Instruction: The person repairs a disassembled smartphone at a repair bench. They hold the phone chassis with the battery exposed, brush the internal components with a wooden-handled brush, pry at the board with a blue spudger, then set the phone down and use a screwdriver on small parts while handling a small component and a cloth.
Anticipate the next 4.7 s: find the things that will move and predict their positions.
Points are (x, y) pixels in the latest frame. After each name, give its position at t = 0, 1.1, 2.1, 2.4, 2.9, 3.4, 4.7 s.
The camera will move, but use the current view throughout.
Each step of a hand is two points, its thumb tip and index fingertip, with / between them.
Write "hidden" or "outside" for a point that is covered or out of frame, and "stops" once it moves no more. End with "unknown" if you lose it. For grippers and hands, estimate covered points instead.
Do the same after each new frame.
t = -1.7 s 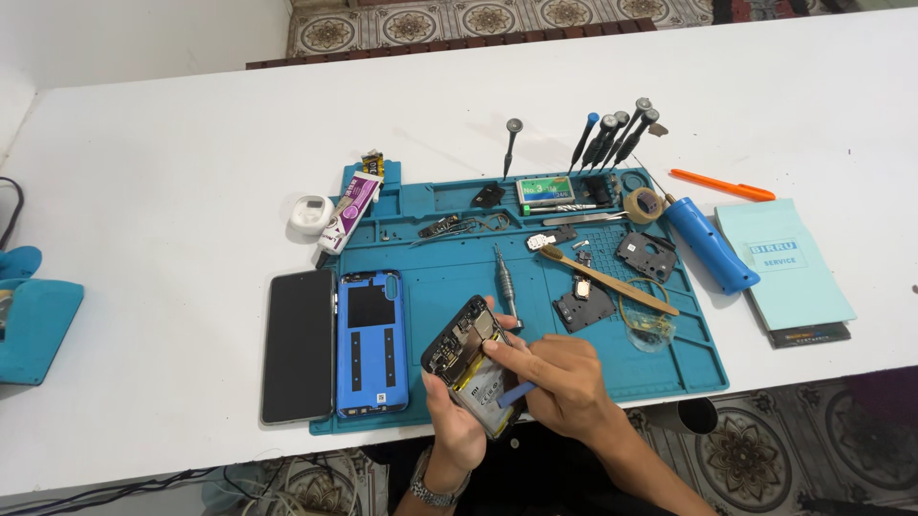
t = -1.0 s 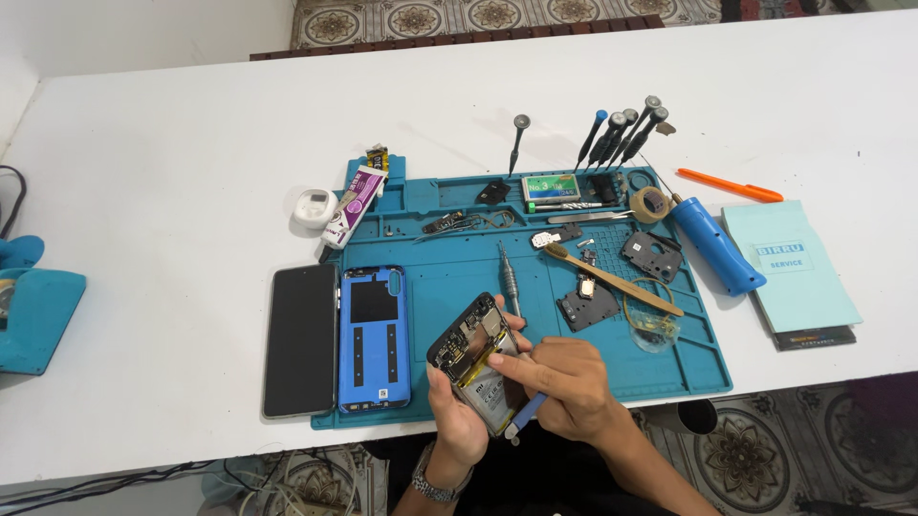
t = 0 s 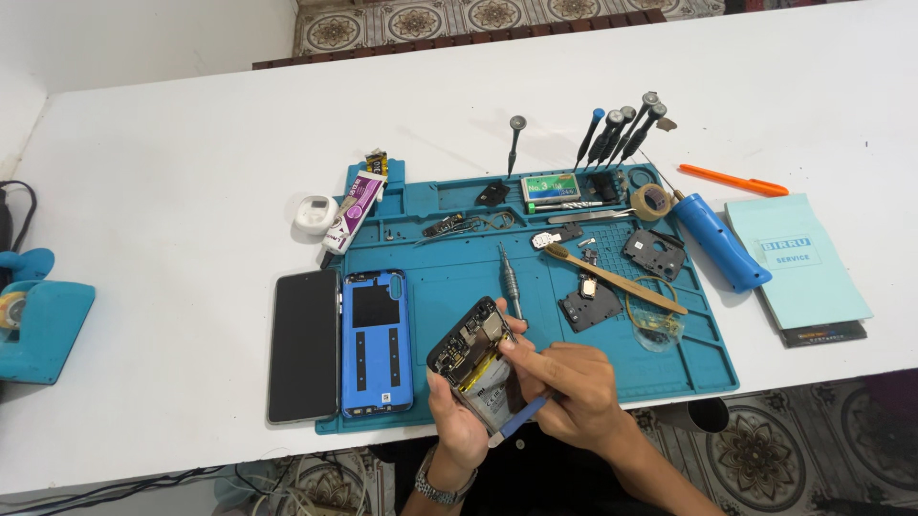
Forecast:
opened phone chassis with exposed battery: (485, 368) (485, 368) (480, 361) (481, 358) (474, 359) (466, 355) (471, 372)
blue spudger: (525, 414) (553, 397) (514, 395) (513, 396) (502, 404) (499, 401) (505, 431)
left hand: (427, 374)/(499, 314) (425, 368)/(496, 313) (443, 374)/(500, 319) (458, 382)/(497, 314) (441, 367)/(478, 308) (444, 372)/(462, 296) (434, 385)/(474, 313)
right hand: (522, 376)/(506, 339) (539, 371)/(506, 340) (525, 362)/(498, 326) (520, 364)/(499, 324) (512, 371)/(488, 327) (512, 372)/(484, 327) (498, 391)/(478, 350)

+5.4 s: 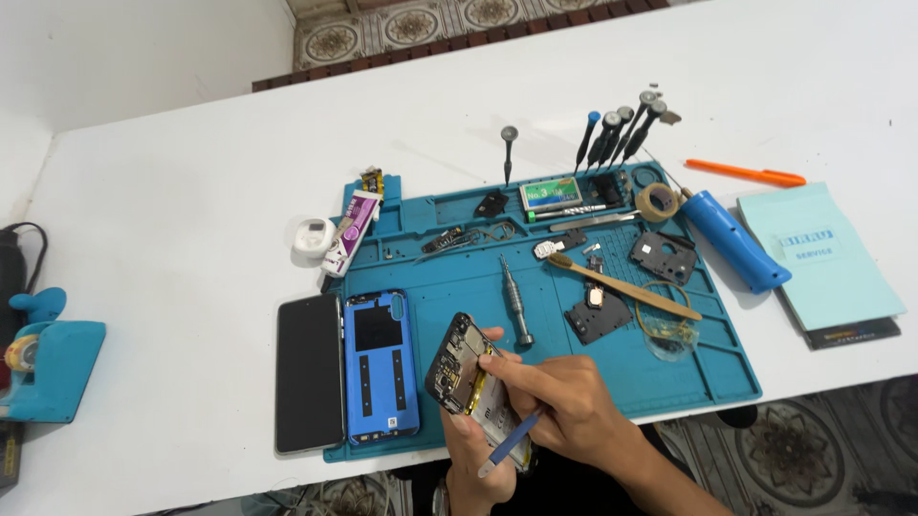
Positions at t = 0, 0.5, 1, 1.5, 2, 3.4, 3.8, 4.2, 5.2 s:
opened phone chassis with exposed battery: (478, 391) (482, 390) (469, 384) (472, 385) (462, 377) (505, 400) (539, 434) (495, 409) (476, 386)
blue spudger: (515, 437) (581, 336) (574, 305) (577, 322) (567, 336) (597, 399) hidden hidden (632, 380)
left hand: (449, 408)/(485, 338) (448, 405)/(476, 329) (427, 400)/(413, 324) (430, 409)/(426, 322) (411, 377)/(438, 315) (497, 430)/(433, 335) (485, 428)/(482, 405) (422, 422)/(456, 379) (409, 427)/(449, 365)
right hand: (511, 397)/(484, 356) (546, 347)/(558, 309) (592, 327)/(594, 296) (593, 336)/(596, 313) (590, 352)/(589, 329) (562, 463)/(552, 338) (608, 474)/(566, 361) (569, 438)/(528, 359) (554, 441)/(551, 392)

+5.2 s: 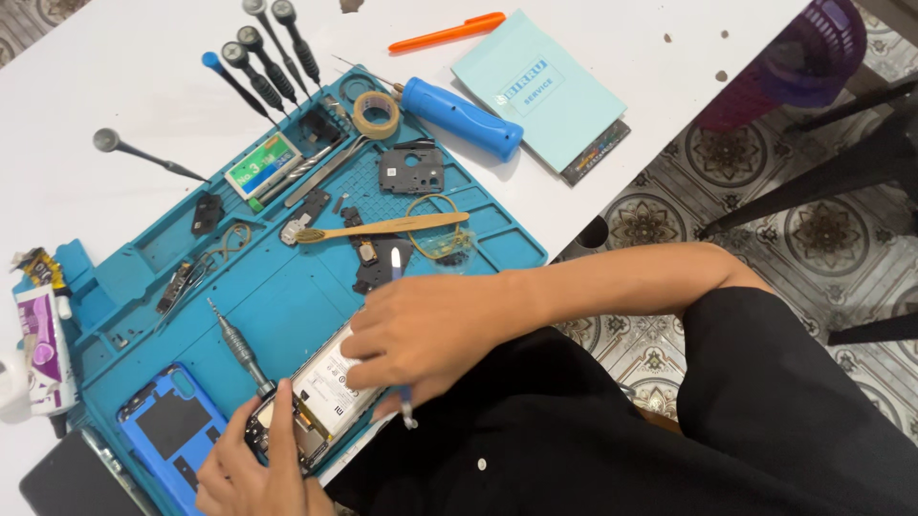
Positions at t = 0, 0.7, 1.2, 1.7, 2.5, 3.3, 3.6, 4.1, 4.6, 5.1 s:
opened phone chassis with exposed battery: (321, 398) (338, 383) (362, 362) (360, 368) (353, 373) (345, 377) stops
blue spudger: (402, 344) (393, 341) (379, 288) (365, 235) stops
silver precision screwdriver: (240, 348) (240, 348) (240, 348) (282, 293) (289, 278) (304, 244) (274, 204) (272, 209) stops
left hand: (290, 471)/(290, 392) (301, 381)/(274, 351) (348, 366)/(314, 327) (354, 388)/(321, 351) (359, 392)/(322, 360) (281, 328)/(225, 274) (282, 274)/(232, 251) (302, 258)/(252, 251) (299, 257)/(260, 273) (297, 272)/(267, 240)
right hand: (389, 425)/(361, 383) (383, 336)/(391, 335) (349, 311)/(349, 237) (343, 334)/(336, 296) (321, 307)/(328, 286) (329, 236)/(336, 220) (260, 198)/(254, 182) (256, 195)/(246, 181) (250, 201)/(245, 191) (251, 209)/(222, 188)

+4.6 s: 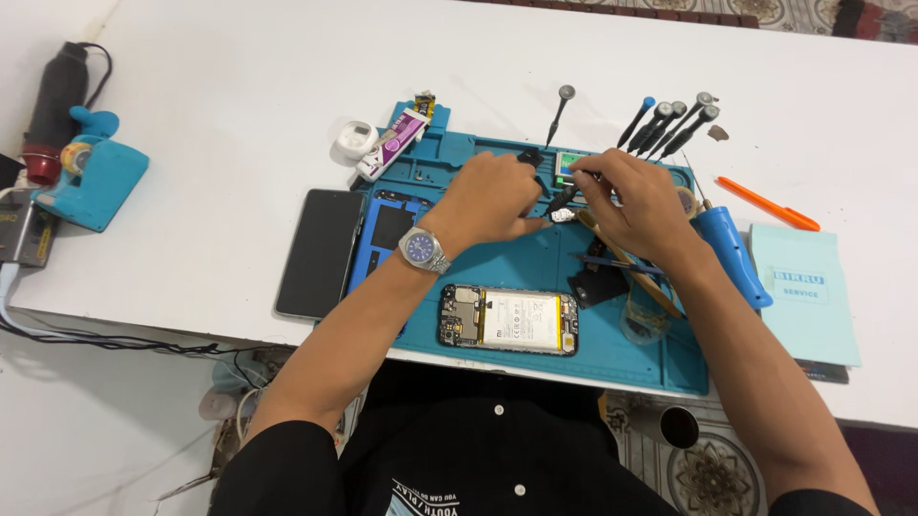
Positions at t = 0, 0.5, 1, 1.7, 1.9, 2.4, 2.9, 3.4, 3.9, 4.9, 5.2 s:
silver precision screwdriver: (568, 196) (562, 194) (565, 189) (569, 190) (573, 185) (606, 168) (620, 166) (611, 155) (587, 166) (599, 154) (606, 158)
left hand: (541, 231)/(512, 217) (535, 237)/(536, 204) (544, 222)/(533, 209) (542, 227)/(537, 219) (542, 228)/(537, 220) (537, 241)/(538, 218) (535, 247)/(535, 216) (542, 238)/(540, 209) (538, 280)/(539, 212) (559, 282)/(556, 209) (560, 284)/(558, 207)
right hand: (576, 180)/(576, 172) (566, 184)/(568, 160) (560, 186)/(565, 155) (572, 182)/(574, 165) (583, 180)/(586, 165) (581, 188)/(584, 170) (577, 195)/(583, 174) (582, 188)/(589, 173) (572, 198)/(578, 164) (592, 188)/(619, 170) (596, 185)/(625, 166)

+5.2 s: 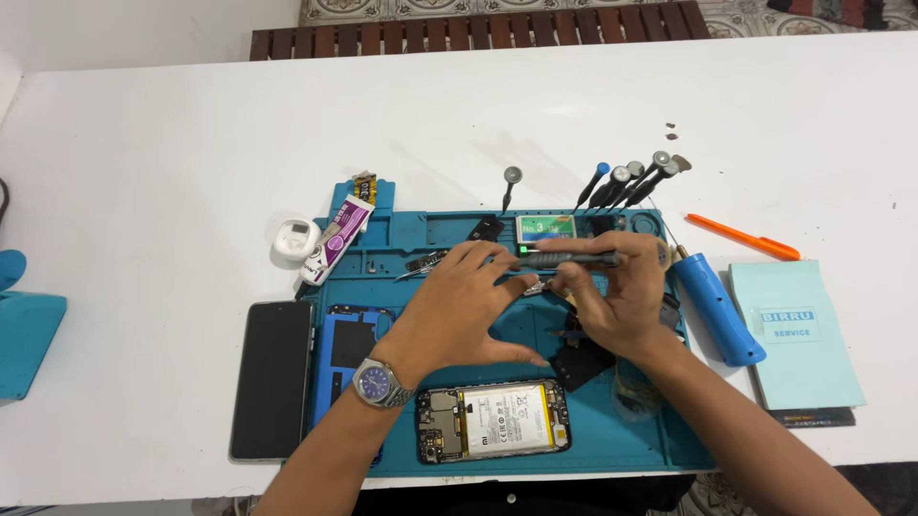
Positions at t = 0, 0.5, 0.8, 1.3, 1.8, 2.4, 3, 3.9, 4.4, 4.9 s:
silver precision screwdriver: (567, 259) (570, 246) (564, 244) (546, 246) (541, 252) (553, 245) (548, 259) (541, 280) stops
left hand: (541, 373)/(525, 282) (531, 348)/(495, 295) (522, 337)/(468, 293) (512, 259)/(485, 249) (488, 402)/(483, 383) (459, 374)/(446, 362) (490, 283)/(473, 266) (518, 330)/(506, 306) (510, 313)/(499, 301) (508, 313)/(501, 302)
right hand: (562, 263)/(589, 242) (558, 249)/(585, 232) (553, 241)/(576, 219) (536, 259)/(553, 231) (527, 267)/(542, 240) (535, 259)/(549, 229) (535, 265)/(541, 242) (538, 270)/(545, 251) (542, 271)/(552, 254) (531, 280)/(542, 260)

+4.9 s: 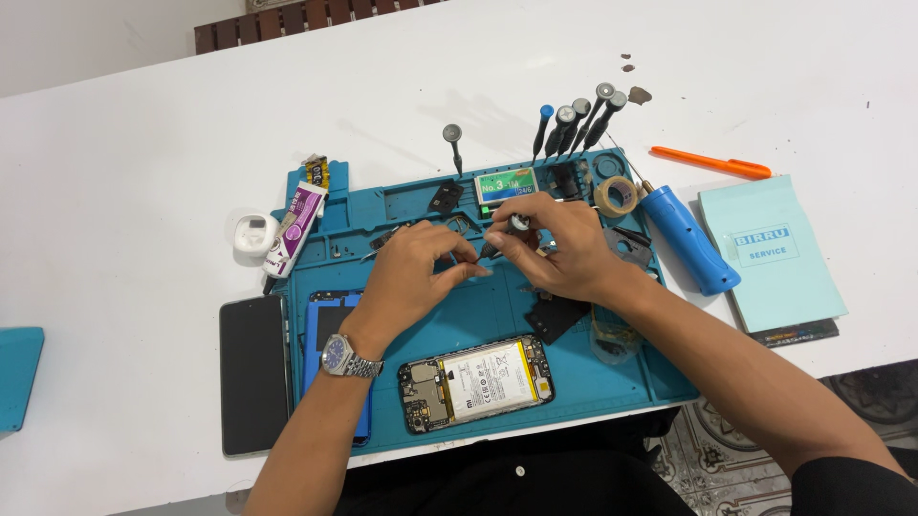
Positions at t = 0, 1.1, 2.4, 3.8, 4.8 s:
blue spudger: (557, 286) (557, 286) (556, 268) (533, 289) (530, 290)
silver precision screwdriver: (503, 238) (523, 227) hidden hidden hidden
small black and silver speaker module: hidden hidden (547, 284) (497, 263) (482, 272)
left hand: (480, 277)/(471, 267) (331, 228)/(429, 193) (466, 292)/(475, 266) (450, 276)/(473, 264) (441, 268)/(466, 255)
right hand: (492, 240)/(499, 218) (508, 210)/(529, 188) (559, 293)/(543, 286) (520, 277)/(529, 262) (563, 352)/(544, 307)

